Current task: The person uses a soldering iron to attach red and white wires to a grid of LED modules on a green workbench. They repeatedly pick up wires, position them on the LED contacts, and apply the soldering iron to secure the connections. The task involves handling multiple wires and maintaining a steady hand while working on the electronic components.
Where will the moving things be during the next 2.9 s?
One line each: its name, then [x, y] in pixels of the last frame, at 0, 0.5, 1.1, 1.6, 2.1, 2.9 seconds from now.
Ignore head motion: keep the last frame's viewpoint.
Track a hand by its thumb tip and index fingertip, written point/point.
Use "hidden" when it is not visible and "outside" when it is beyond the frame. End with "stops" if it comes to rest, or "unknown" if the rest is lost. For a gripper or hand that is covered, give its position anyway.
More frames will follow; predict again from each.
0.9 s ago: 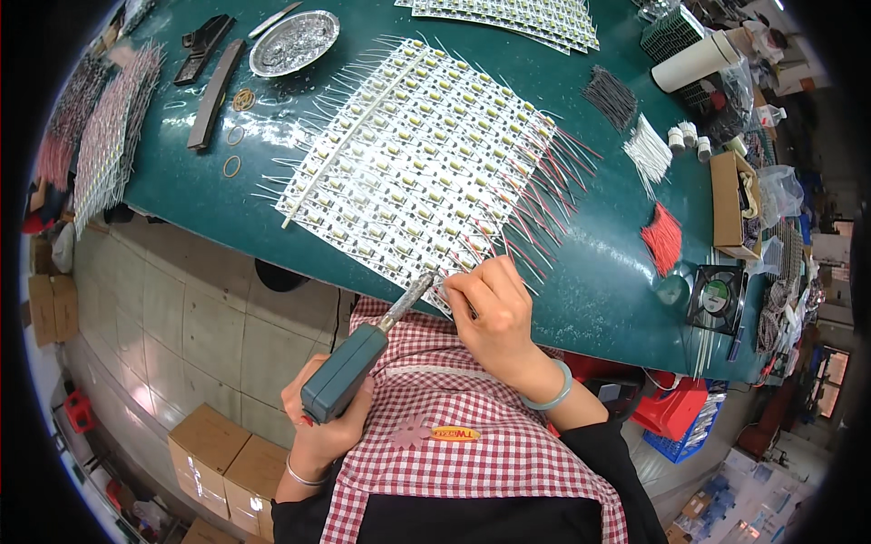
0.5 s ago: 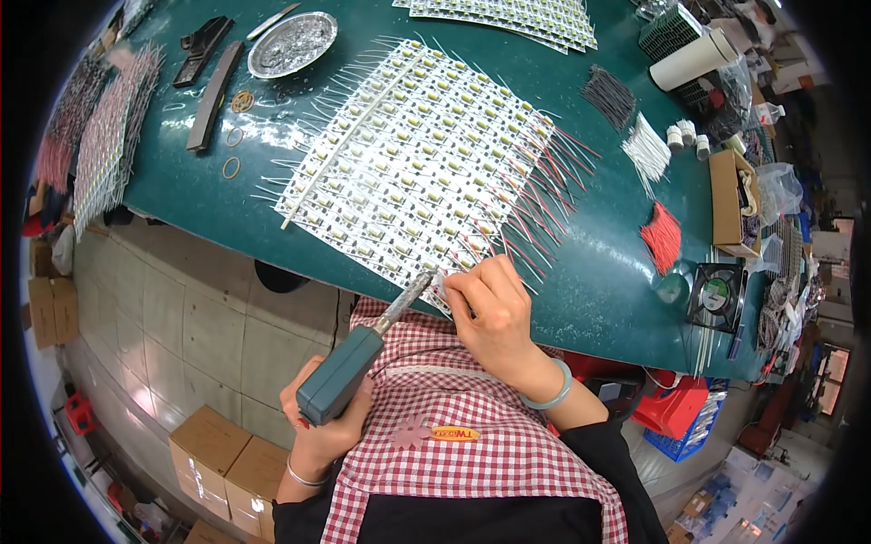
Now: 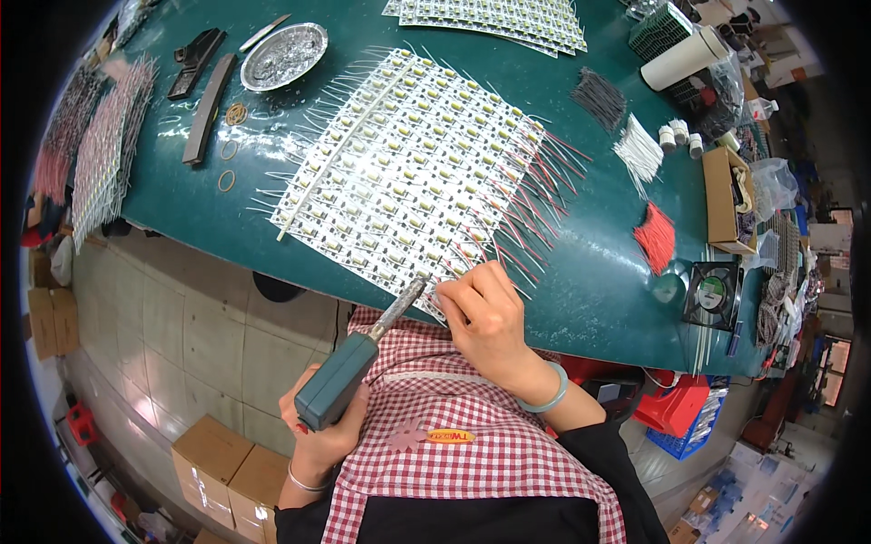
dark green soldering gun: [344, 370] [339, 372] [336, 366] [344, 371] [347, 371] [128, 247]
left hand: [361, 390]/[351, 377] [357, 391]/[348, 379] [359, 388]/[346, 373] [357, 391]/[348, 379] [358, 388]/[350, 378] [189, 232]/[164, 218]

